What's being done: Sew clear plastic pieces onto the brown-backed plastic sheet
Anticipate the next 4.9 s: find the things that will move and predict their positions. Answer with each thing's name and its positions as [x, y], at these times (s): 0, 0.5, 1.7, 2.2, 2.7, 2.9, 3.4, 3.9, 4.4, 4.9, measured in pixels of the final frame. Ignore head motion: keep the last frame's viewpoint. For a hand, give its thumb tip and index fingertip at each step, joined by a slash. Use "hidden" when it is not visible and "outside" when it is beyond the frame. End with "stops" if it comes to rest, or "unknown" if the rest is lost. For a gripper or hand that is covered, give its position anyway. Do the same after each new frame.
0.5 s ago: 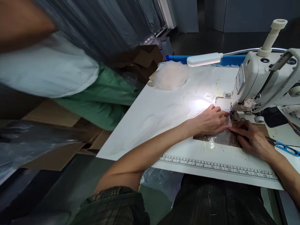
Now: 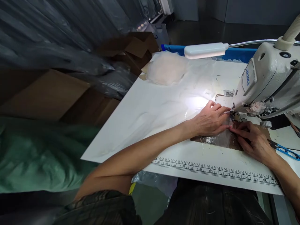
sheer translucent piece: [224, 128] [224, 128] [224, 126] [225, 128] [225, 127] [224, 126] [226, 124] [226, 122] [227, 126] [229, 124]
left hand: [230, 126]/[226, 115] [229, 125]/[226, 120] [229, 125]/[229, 120] [229, 125]/[231, 120] [228, 129]/[228, 125] [228, 127]/[228, 123] [230, 123]/[229, 115] [223, 136]/[222, 137] [229, 133]/[234, 131] [231, 132]/[232, 133]
right hand: [239, 135]/[227, 130] [238, 135]/[228, 130] [239, 134]/[227, 131] [239, 135]/[228, 129] [238, 135]/[228, 129] [237, 134]/[228, 126] [241, 131]/[235, 120] [242, 129]/[236, 128] [236, 133]/[235, 135] [237, 138]/[228, 135]

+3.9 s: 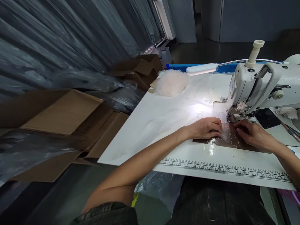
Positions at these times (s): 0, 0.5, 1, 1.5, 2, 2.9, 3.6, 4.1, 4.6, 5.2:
left hand: [221, 136]/[220, 137] [225, 131]/[229, 130] [226, 131]/[227, 131] [224, 135]/[222, 135] [224, 136]/[223, 137] [224, 136]/[223, 137] [225, 136]/[222, 138] [222, 137]/[223, 141] [225, 132]/[221, 134] [225, 129]/[223, 132]
right hand: [237, 129]/[232, 128] [230, 131]/[230, 134] [233, 137]/[225, 135] [236, 131]/[227, 124] [234, 132]/[226, 124] [238, 129]/[229, 124] [236, 132]/[227, 126] [235, 134]/[226, 130] [234, 132]/[225, 126] [236, 130]/[228, 125]

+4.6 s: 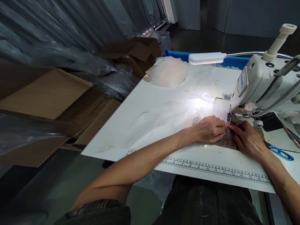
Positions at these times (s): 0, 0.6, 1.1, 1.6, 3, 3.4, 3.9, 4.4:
sheer translucent piece: [222, 117] [222, 116] [222, 116] [222, 116] [221, 108] [220, 107] [219, 106] [219, 105]
left hand: [225, 132]/[221, 134] [226, 129]/[223, 132] [225, 131]/[224, 133] [225, 134]/[223, 134] [224, 132]/[225, 125] [223, 132]/[225, 124] [223, 131]/[226, 120] [223, 130]/[229, 113]
right hand: [234, 133]/[226, 125] [238, 131]/[229, 124] [236, 133]/[228, 124] [235, 134]/[226, 128] [235, 131]/[228, 124] [241, 128]/[234, 125] [242, 120]/[241, 129] [243, 123]/[241, 125]

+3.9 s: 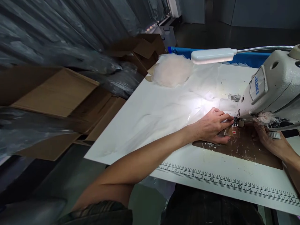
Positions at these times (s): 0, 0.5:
left hand: [230, 137]/[233, 124] [230, 136]/[236, 117]

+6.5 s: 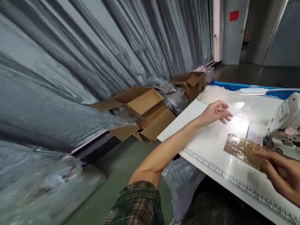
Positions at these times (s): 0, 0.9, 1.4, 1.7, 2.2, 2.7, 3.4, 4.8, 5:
sheer translucent piece: [232, 117] [249, 139] [249, 141] [250, 144] [250, 144] [252, 148] stops
left hand: [232, 112]/[227, 109] [239, 133]/[244, 123] [255, 123]/[257, 126] [257, 154]/[260, 150] [260, 146]/[264, 143] [257, 152]/[256, 154] [258, 154]/[256, 154] [256, 153]/[254, 155] [256, 153]/[253, 155]

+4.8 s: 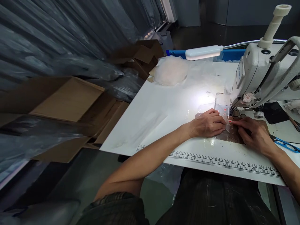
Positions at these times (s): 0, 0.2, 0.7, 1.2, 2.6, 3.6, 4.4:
sheer translucent piece: [222, 124] [221, 124] [222, 124] [222, 124] [222, 118] [223, 117] [223, 114]
left hand: [224, 128]/[223, 129] [224, 127]/[222, 129] [223, 121]/[223, 119] [225, 126]/[226, 119] [228, 121]/[229, 113] [224, 125]/[224, 127] [223, 130]/[225, 129]
right hand: [239, 127]/[229, 123] [236, 131]/[226, 127] [235, 132]/[226, 129] [235, 132]/[227, 128] [236, 127]/[228, 122] stops

